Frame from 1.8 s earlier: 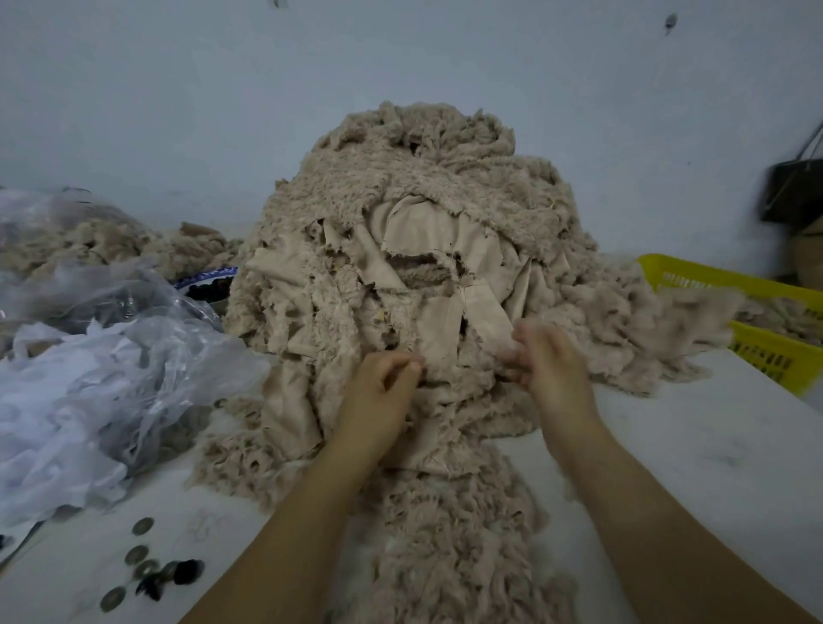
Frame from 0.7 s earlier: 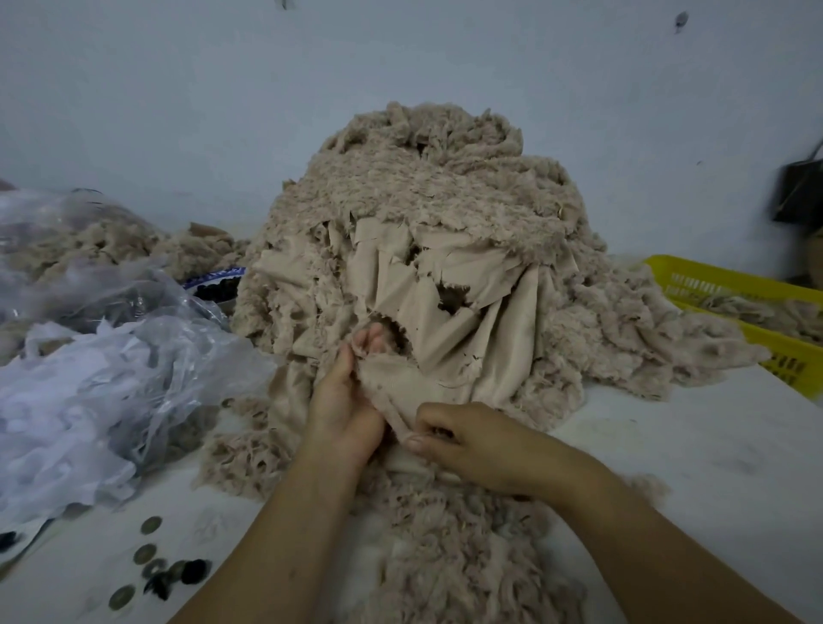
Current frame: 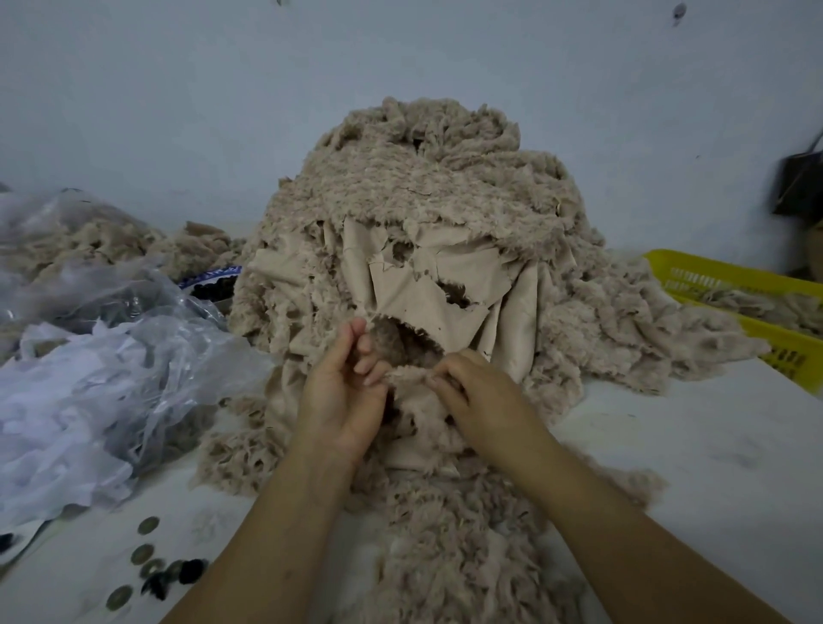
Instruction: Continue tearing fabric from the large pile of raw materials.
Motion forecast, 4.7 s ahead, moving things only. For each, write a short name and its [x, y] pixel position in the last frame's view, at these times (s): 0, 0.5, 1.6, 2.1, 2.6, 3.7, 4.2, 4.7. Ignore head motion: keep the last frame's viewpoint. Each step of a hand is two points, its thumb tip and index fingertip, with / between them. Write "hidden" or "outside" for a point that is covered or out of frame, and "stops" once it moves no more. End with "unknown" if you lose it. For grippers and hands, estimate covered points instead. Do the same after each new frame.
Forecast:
beige plush fabric piece: [414, 396] [412, 380] [446, 364] [470, 392] [454, 386] [444, 378] [442, 414] [481, 395]
left hand: [351, 321]/[365, 321] [344, 332]/[361, 328] [441, 362]/[440, 368] [461, 360]/[482, 383] [317, 356]/[315, 359] [348, 315]/[347, 319] [436, 336]/[416, 398] [484, 367]/[440, 417]
right hand: [428, 377]/[433, 387] [451, 367]/[466, 386] [385, 427]/[397, 440] [478, 331]/[456, 348] [550, 314]/[516, 322] [570, 325]/[549, 335] [431, 399]/[437, 423] [505, 379]/[500, 390]

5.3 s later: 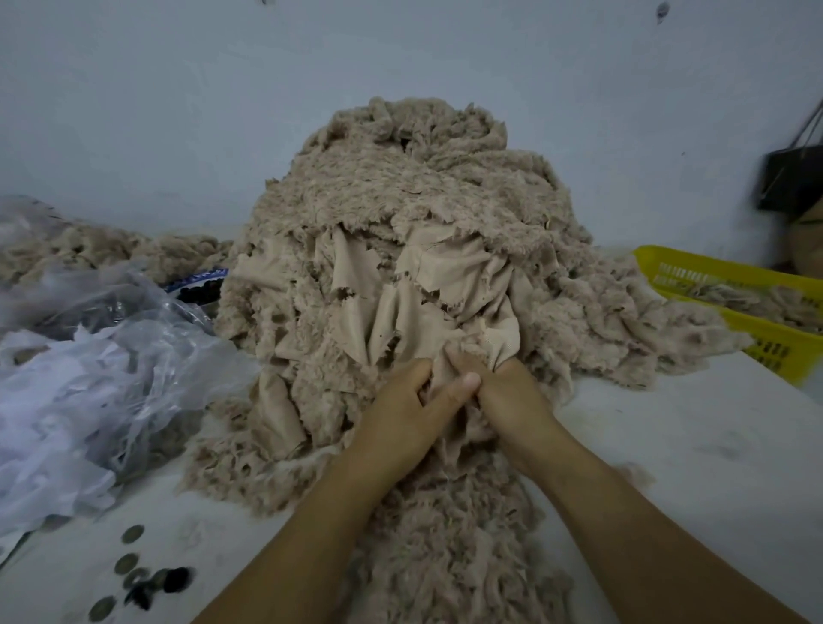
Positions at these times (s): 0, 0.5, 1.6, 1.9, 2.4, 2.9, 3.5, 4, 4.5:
beige plush fabric piece: [463, 392] [446, 359] [396, 410] [436, 427] [461, 433] [430, 408] [425, 415] stops
left hand: [468, 367]/[447, 405] [377, 337]/[399, 326] [392, 349]/[428, 352] [451, 350]/[457, 355] [487, 370]/[482, 403] [419, 342]/[450, 348] [416, 343]/[444, 352] [442, 360]/[461, 373] [452, 368]/[476, 368]
right hand: [446, 343]/[436, 360] [514, 313]/[496, 345] [393, 394]/[434, 449] [444, 336]/[417, 352] [493, 335]/[466, 359] [515, 353]/[496, 364] [461, 334]/[445, 328] [485, 352]/[465, 357] [499, 354]/[480, 369]

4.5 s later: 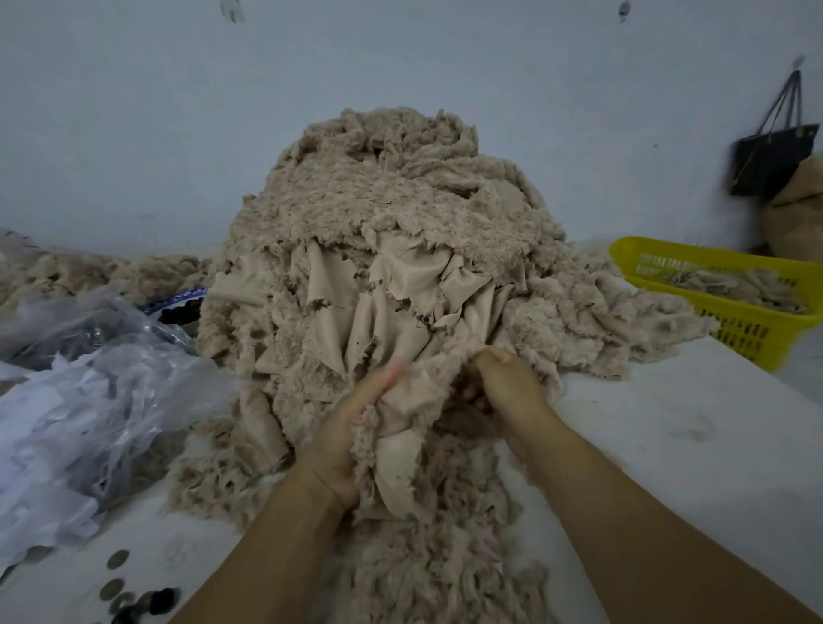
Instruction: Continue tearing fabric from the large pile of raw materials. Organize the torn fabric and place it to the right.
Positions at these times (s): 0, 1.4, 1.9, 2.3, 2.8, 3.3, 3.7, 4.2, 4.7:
beige plush fabric piece: [405, 425] [319, 408] [392, 414] [382, 383] [384, 386] [391, 386] [405, 406] [383, 372] [502, 286]
left hand: [421, 373]/[448, 370] [373, 357]/[354, 393] [366, 343]/[384, 348] [331, 337]/[351, 338] [342, 332]/[363, 327] [350, 325]/[387, 334] [412, 361]/[425, 354] [340, 333]/[387, 329] [323, 336]/[379, 334]
right hand: [476, 354]/[458, 370] [484, 370]/[479, 379] [383, 371]/[411, 374] [481, 324]/[459, 341] [407, 355]/[406, 347] [415, 352]/[418, 378] [422, 354]/[421, 368] [442, 339]/[423, 333] [505, 294]/[496, 286]

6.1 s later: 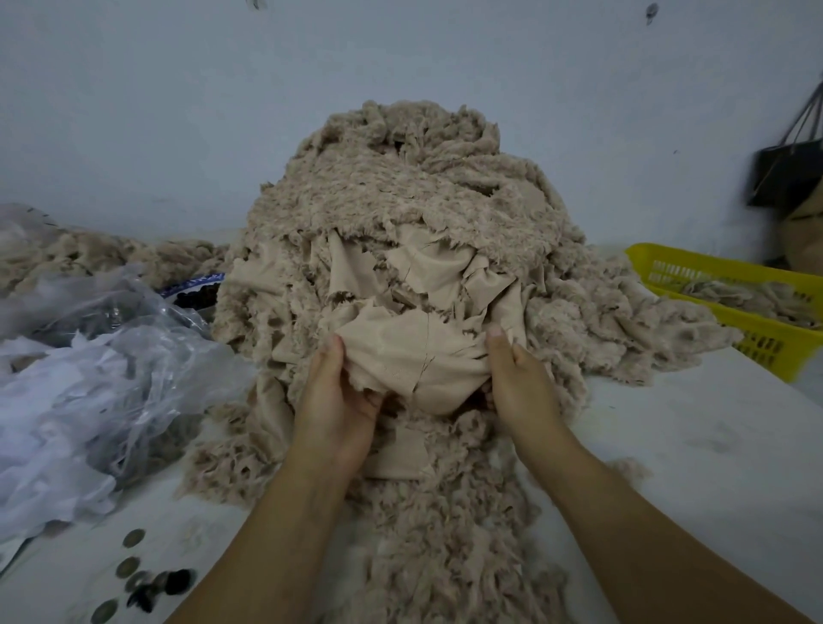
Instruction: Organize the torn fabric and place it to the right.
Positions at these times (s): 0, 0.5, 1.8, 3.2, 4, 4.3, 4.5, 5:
beige plush fabric piece: [414, 360] [393, 367] [369, 365] [422, 407] [440, 407] [408, 433] [430, 421] [410, 437]
left hand: [336, 334]/[359, 320] [342, 332]/[393, 328] [363, 328]/[398, 325] [386, 337]/[425, 342] [449, 358]/[460, 374] [377, 336]/[405, 345] [400, 341]/[431, 357] [385, 354]/[404, 351]
right hand: [494, 325]/[478, 364] [414, 366]/[445, 396] [435, 346]/[436, 359] [448, 345]/[430, 379] [447, 340]/[436, 361] [405, 406]/[437, 430] [414, 360]/[409, 384] [386, 381]/[404, 429]

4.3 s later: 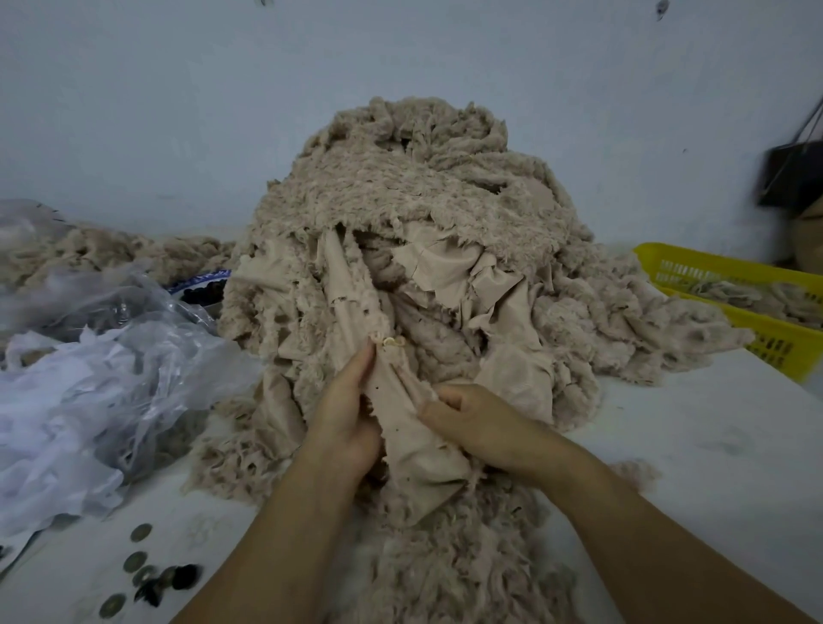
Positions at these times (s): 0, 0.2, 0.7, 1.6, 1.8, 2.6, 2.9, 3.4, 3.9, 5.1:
beige plush fabric piece: [414, 431] [436, 419] [416, 434] [450, 409] [440, 408] [418, 437] [424, 397] [453, 403] [455, 403] [432, 430]
left hand: [384, 334]/[411, 343] [407, 339]/[437, 355] [391, 352]/[411, 349] [437, 348]/[447, 366] [420, 343]/[449, 355] [411, 362]/[421, 372] [375, 331]/[401, 328] [423, 347]/[446, 353] [395, 335]/[427, 362] [409, 333]/[426, 355]
right hand: [411, 404]/[444, 428] [421, 358]/[415, 382] [392, 378]/[410, 427] [454, 346]/[433, 358] [437, 339]/[433, 371] [400, 378]/[414, 420] [460, 353]/[476, 384] [479, 328]/[448, 348] [496, 320]/[474, 339] [414, 363]/[420, 405]

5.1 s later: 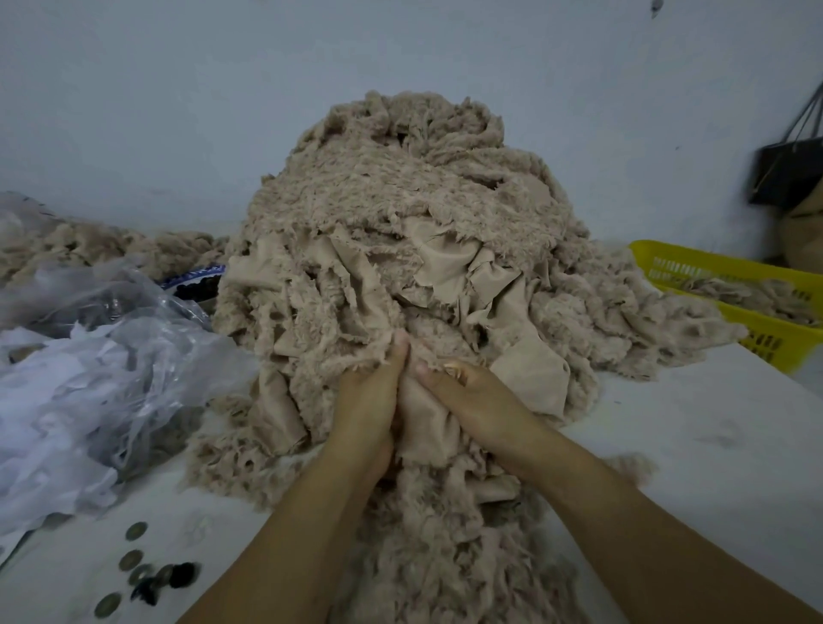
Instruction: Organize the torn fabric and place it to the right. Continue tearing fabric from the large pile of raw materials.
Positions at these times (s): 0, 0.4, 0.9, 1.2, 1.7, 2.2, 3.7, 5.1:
beige plush fabric piece: [431, 425] [474, 392] [501, 372] [473, 382] [439, 380] [511, 289] hidden hidden
left hand: [408, 328]/[424, 350] [406, 335]/[422, 364] [503, 388]/[477, 386] [442, 355]/[455, 376] [406, 333]/[421, 320] [385, 329]/[418, 341] [425, 336]/[437, 344] [454, 356]/[456, 345]
right hand: [413, 358]/[419, 400] [523, 296]/[498, 305] [516, 295]/[512, 304] [518, 307]/[520, 312] [503, 300]/[490, 312] [559, 277]/[518, 271] [465, 333]/[451, 358] [460, 329]/[456, 359]

